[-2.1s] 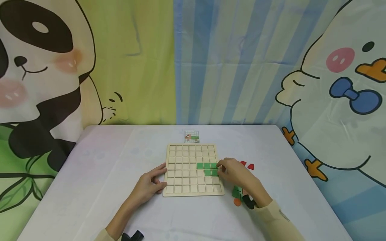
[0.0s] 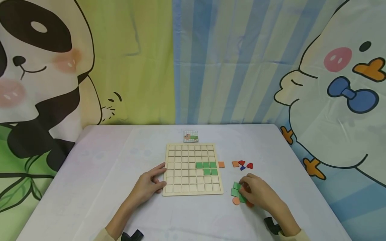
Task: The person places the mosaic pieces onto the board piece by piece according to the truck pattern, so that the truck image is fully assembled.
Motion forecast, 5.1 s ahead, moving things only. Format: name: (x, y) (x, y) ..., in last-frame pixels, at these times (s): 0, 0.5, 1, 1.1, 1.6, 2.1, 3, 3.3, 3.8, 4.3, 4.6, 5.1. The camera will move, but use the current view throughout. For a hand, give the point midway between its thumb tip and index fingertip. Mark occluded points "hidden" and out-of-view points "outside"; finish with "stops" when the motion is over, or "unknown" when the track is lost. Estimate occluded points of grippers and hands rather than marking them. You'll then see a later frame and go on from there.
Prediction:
green square tile: (237, 186) (237, 185) (236, 184) (236, 183) (230, 179) (223, 174) (206, 171) (202, 172) stops
right hand: (238, 190) (237, 190) (237, 188) (236, 187) (232, 182) (224, 177) (207, 175) (203, 175) (200, 174) (201, 174) (200, 174) (204, 174)

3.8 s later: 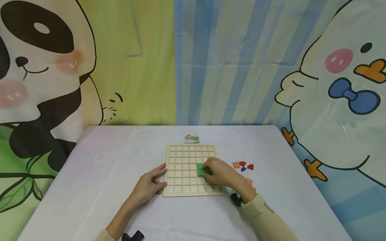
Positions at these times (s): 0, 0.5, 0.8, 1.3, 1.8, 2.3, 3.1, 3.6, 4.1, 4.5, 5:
right hand: (201, 175) (201, 175) (201, 175) (205, 175) (214, 179) (225, 187) (243, 203) (245, 205) (245, 205) (246, 204) (242, 198)

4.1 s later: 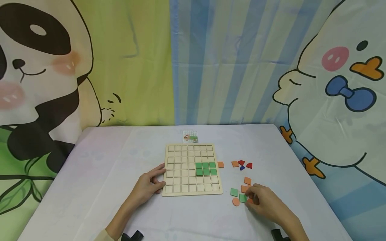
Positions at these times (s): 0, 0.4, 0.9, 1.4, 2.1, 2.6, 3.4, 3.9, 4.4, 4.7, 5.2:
green square tile: (243, 198) (243, 198) (239, 192) (228, 183) (214, 172) (209, 171) (198, 166) (195, 166) (193, 165) stops
right hand: (244, 204) (244, 203) (240, 197) (229, 187) (215, 177) (211, 174) (199, 168) (195, 168) (193, 167) stops

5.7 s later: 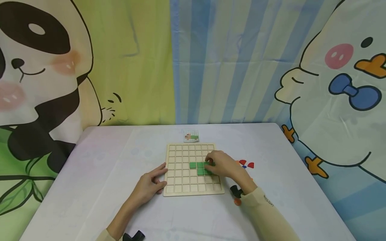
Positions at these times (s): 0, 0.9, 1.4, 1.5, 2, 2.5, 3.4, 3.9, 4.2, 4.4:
green square tile: (236, 192) (236, 192) (236, 192) (236, 192) (236, 192) (235, 191) (235, 190) (227, 185) (221, 181) (216, 181)
right hand: (204, 166) (229, 185) (237, 195) (237, 196) (237, 196) (237, 197) (235, 194) (228, 189) (223, 185) (218, 184)

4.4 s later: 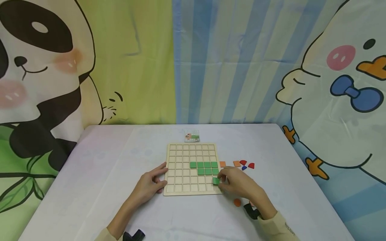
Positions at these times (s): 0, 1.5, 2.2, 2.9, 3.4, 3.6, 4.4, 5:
green square tile: (216, 181) (198, 173) (194, 172) stops
right hand: (218, 184) (199, 176) (195, 175) (194, 174) (198, 173) (202, 172) (221, 166) (223, 166)

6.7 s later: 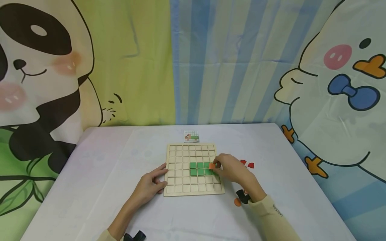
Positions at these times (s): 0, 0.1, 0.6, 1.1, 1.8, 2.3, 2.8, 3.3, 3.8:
orange square tile: (212, 167) (210, 168) (201, 172) (193, 173) (189, 172) stops
right hand: (211, 169) (209, 171) (201, 175) (194, 177) (188, 175) (187, 175) (186, 175) (186, 175) (189, 174)

